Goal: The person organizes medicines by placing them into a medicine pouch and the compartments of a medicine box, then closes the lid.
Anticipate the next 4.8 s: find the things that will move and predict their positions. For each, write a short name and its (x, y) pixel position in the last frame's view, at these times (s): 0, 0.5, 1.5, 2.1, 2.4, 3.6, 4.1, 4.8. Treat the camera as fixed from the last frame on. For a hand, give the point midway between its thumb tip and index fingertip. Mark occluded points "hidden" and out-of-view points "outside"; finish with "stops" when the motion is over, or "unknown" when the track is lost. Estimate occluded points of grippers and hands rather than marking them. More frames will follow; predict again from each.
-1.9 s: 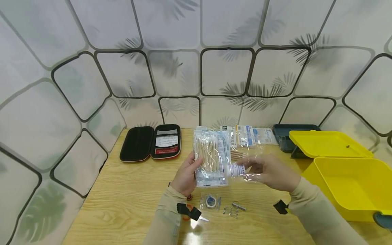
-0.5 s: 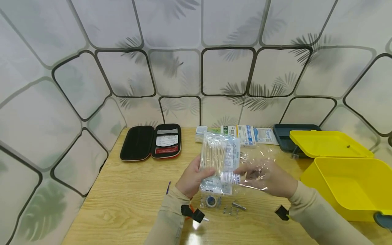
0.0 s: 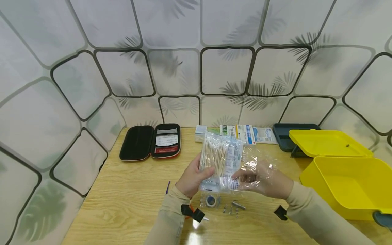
clear plastic bag of medical supplies: (225, 161) (224, 162) (218, 158) (211, 151) (213, 152) (230, 164) (237, 169) (236, 167)
white wrapped bandage roll: (229, 182) (229, 179) (226, 170) (220, 158) (224, 164) (242, 168) (235, 195) (236, 182)
left hand: (216, 158) (217, 160) (210, 154) (203, 150) (203, 150) (223, 160) (225, 162) (223, 164)
right hand: (236, 183) (239, 177) (241, 172) (248, 173) (254, 171) (244, 166) (237, 189) (238, 179)

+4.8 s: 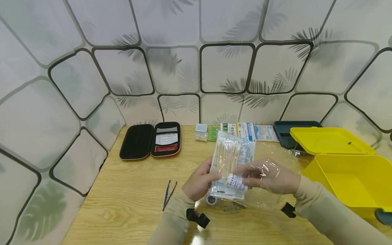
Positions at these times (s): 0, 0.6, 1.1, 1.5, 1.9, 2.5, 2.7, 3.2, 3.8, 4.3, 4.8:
clear plastic bag of medical supplies: (236, 166) (239, 166) (240, 166) (240, 165) (239, 164) (206, 143) (190, 136) (186, 136) (189, 136) stops
white wrapped bandage roll: (236, 182) (235, 192) (232, 189) (230, 189) (229, 189) (202, 168) (194, 162) (188, 161) (192, 161) stops
strip of brown iodine swabs: (237, 153) (237, 153) (237, 153) (237, 153) (237, 153) (237, 153) (237, 153) (237, 154) (239, 161) (242, 166) (246, 167)
left hand: (223, 163) (226, 160) (232, 170) (232, 169) (230, 168) (197, 146) (188, 144) (180, 142) (184, 143) (180, 140) (181, 140)
right hand: (238, 178) (237, 188) (239, 188) (232, 187) (229, 186) (269, 145) (273, 142) (245, 155) (243, 167) (246, 174) (250, 170)

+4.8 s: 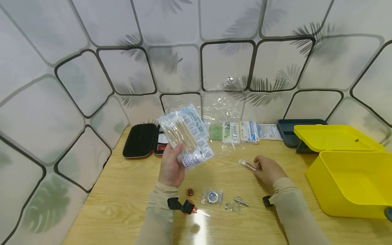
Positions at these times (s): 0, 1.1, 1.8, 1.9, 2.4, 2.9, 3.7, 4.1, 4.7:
clear plastic bag of medical supplies: (191, 133) (208, 142) (230, 160) (231, 160) (235, 163) (238, 164) (241, 165) (244, 170) (245, 170)
white wrapped bandage roll: (193, 159) (206, 167) (220, 180) (221, 180) (224, 184) (226, 185) (229, 188) (232, 193) (231, 191)
strip of brown iodine swabs: (249, 165) (280, 137) (251, 156) (249, 155) (245, 160) (238, 159) (234, 159) (233, 165) (232, 163)
left hand: (181, 136) (199, 142) (219, 151) (221, 153) (225, 157) (228, 158) (236, 166) (239, 168) (231, 158)
right hand: (253, 168) (285, 136) (253, 166) (250, 168) (244, 171) (241, 168) (243, 167) (238, 171) (237, 170)

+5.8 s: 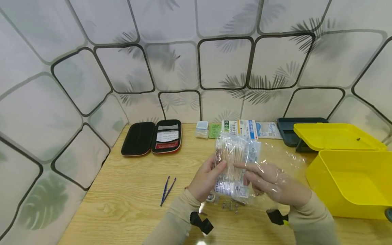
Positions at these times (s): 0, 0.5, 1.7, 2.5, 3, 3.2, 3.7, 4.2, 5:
clear plastic bag of medical supplies: (239, 167) (238, 167) (214, 149) (191, 137) (190, 139) (196, 142) (199, 144) (193, 144) (197, 146)
white wrapped bandage roll: (226, 188) (227, 190) (210, 174) (194, 161) (193, 164) (196, 166) (198, 168) (191, 168) (194, 171)
strip of brown iodine swabs: (222, 158) (217, 159) (195, 149) (172, 139) (172, 142) (175, 143) (179, 144) (173, 143) (177, 144)
tape roll in clear wrapper: (211, 197) (211, 197) (211, 197) (211, 197) (211, 197) (207, 196) (226, 195) (269, 140) (255, 131)
left hand: (227, 157) (228, 160) (206, 146) (183, 135) (181, 135) (185, 136) (187, 137) (183, 136) (186, 138)
right hand: (239, 171) (244, 167) (266, 157) unknown

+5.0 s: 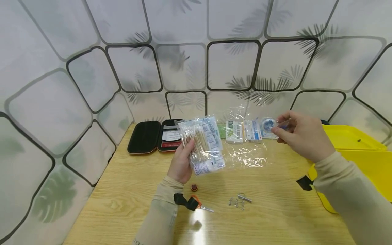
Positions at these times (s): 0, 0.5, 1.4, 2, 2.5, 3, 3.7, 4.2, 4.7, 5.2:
clear plastic bag of medical supplies: (207, 144) (212, 146) (223, 156) (226, 160) (229, 162) (222, 153) (181, 140) (175, 141) (170, 144) (178, 145)
white wrapped bandage roll: (204, 167) (207, 169) (212, 178) (216, 183) (217, 185) (212, 175) (184, 164) (177, 165) (172, 167) (179, 168)
strip of brown iodine swabs: (187, 141) (191, 143) hidden hidden hidden (202, 148) (165, 144) (164, 145) (162, 147) (161, 148)
tape roll in clear wrapper: (268, 127) (256, 141) (234, 164) (225, 166) (225, 169) (219, 156) (182, 146) (175, 146) (170, 148) (178, 149)
small round red tin: (194, 188) (194, 188) (194, 188) (194, 188) (194, 188) (194, 188) (194, 188) (194, 188) (195, 188) (210, 174)
left hand: (196, 135) (201, 137) (210, 144) (217, 146) (219, 147) (214, 150) (178, 141) (168, 142) (163, 144) (170, 145)
right hand: (273, 130) (260, 142) (242, 162) (230, 162) (229, 161) (250, 144) (254, 170) (232, 189) (196, 190) (206, 188)

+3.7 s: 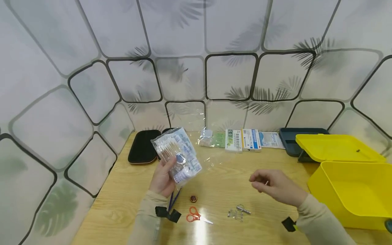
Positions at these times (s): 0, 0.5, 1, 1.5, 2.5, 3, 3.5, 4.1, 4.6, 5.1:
clear plastic bag of medical supplies: (179, 151) (174, 153) (169, 155) (176, 156) (192, 164) (201, 169) (206, 170) (207, 171) (183, 157) (166, 151)
white wrapped bandage roll: (183, 175) (176, 176) (171, 178) (178, 179) (190, 186) (199, 189) (203, 191) (204, 193) (183, 180) (170, 173)
strip of brown iodine swabs: (164, 155) (162, 157) (161, 158) (160, 160) (175, 165) (185, 167) (190, 168) (191, 169) (167, 160) (151, 154)
tape roll in clear wrapper: (180, 159) (173, 159) (168, 161) (176, 162) (191, 169) (201, 173) (206, 175) (207, 177) (184, 163) (168, 157)
small round red tin: (193, 199) (193, 199) (194, 198) (208, 185) (243, 153) (227, 169) (221, 182) (218, 192) (196, 175) (183, 168)
left hand: (177, 153) (167, 154) (162, 156) (169, 156) (187, 164) (195, 166) (201, 168) (202, 169) (180, 159) (164, 153)
right hand: (251, 182) (230, 199) (195, 200) (205, 198) (243, 154) (228, 169) (223, 181) (224, 182) (240, 159) (215, 207)

